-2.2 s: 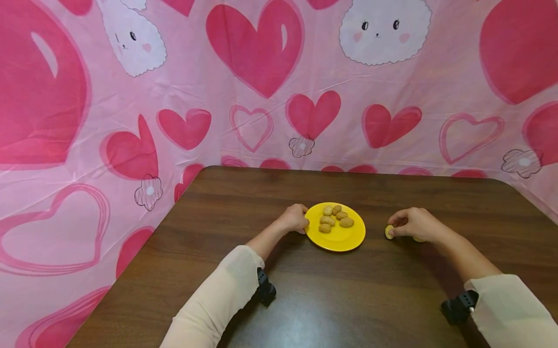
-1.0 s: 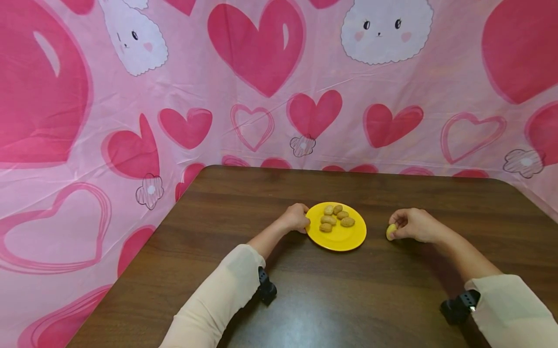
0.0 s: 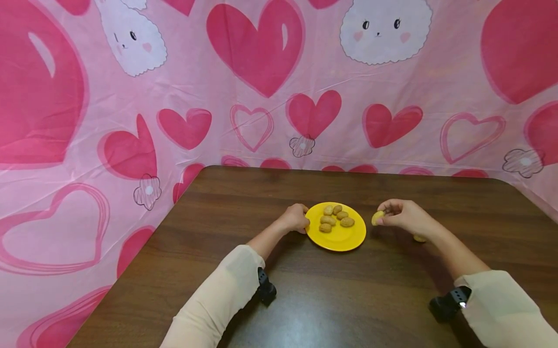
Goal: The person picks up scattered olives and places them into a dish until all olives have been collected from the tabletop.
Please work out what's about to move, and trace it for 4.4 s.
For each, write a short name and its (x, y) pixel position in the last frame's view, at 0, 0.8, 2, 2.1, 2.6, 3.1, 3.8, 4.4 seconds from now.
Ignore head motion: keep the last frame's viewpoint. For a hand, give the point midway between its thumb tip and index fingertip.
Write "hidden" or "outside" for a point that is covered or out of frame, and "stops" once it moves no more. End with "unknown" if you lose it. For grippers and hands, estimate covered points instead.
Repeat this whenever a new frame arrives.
yellow-green olive: (378, 217) (360, 218) (353, 225) stops
right hand: (380, 218) (362, 218) (354, 226) (354, 225) (353, 226) (353, 226) (354, 223) (365, 214)

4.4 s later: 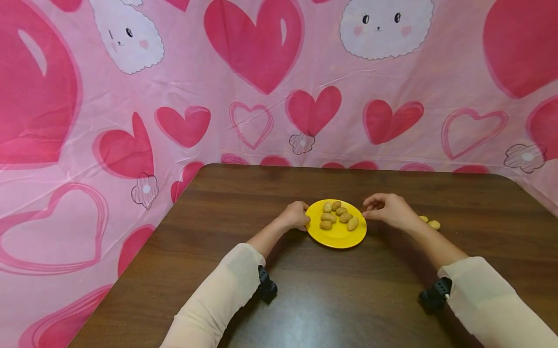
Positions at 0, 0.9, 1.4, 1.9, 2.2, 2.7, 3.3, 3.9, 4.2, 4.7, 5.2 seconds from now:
yellow-green olive: (424, 218) (424, 218) (424, 218) (424, 218) (424, 218) (420, 220) (413, 217) (410, 214) (409, 212) (401, 209) (390, 208)
right hand: (366, 212) (397, 199) (414, 203) (424, 214) (426, 219) (427, 223) (422, 223) (419, 220) (417, 217) (409, 213) (399, 213)

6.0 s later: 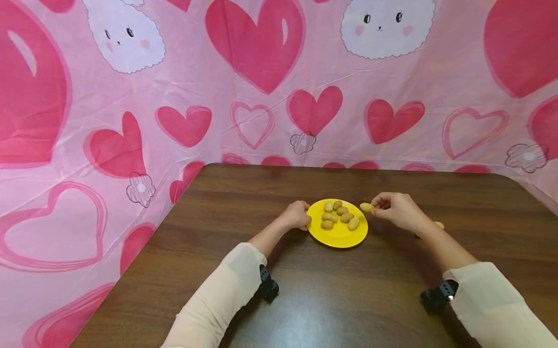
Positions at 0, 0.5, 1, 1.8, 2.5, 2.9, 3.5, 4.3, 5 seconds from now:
yellow-green olive: (367, 207) (353, 211) (346, 218) (340, 222) stops
right hand: (375, 212) (360, 215) (353, 221) (346, 225) (346, 227) (347, 227) (346, 226) (354, 220) (371, 219)

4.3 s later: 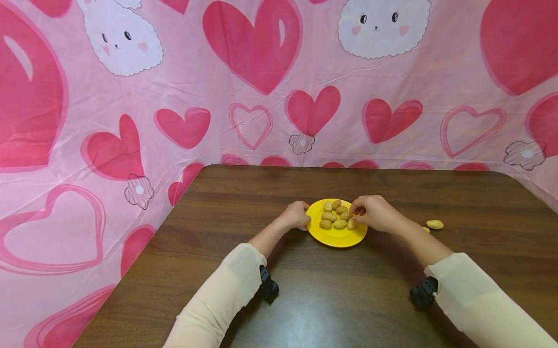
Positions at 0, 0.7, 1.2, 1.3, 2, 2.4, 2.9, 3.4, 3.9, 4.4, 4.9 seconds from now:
right hand: (353, 220) (370, 219) (386, 217) (389, 217) (418, 218) (431, 220) (438, 224) (438, 227) (439, 227) (434, 225) (430, 223)

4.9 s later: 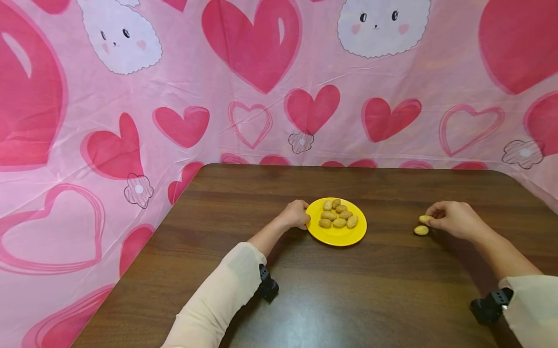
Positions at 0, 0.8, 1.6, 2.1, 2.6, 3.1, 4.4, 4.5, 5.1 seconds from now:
yellow-green olive: (425, 219) (414, 220) (398, 220) (386, 220) (369, 221) (361, 223) (349, 224) stops
right hand: (429, 222) (417, 222) (400, 222) (388, 222) (370, 223) (363, 224) (350, 226) stops

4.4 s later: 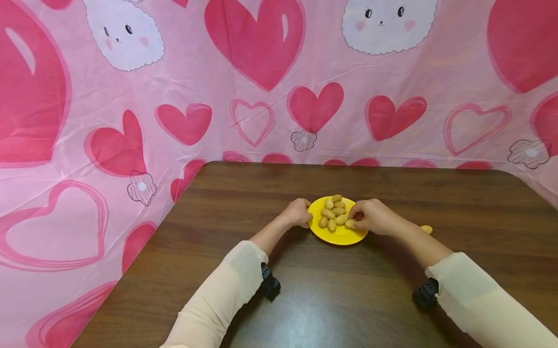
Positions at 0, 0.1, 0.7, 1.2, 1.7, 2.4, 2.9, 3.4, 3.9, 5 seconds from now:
right hand: (352, 225) (352, 225) (352, 226) (357, 223) (369, 218) (398, 215) (415, 214) (427, 221) (429, 228) (427, 231)

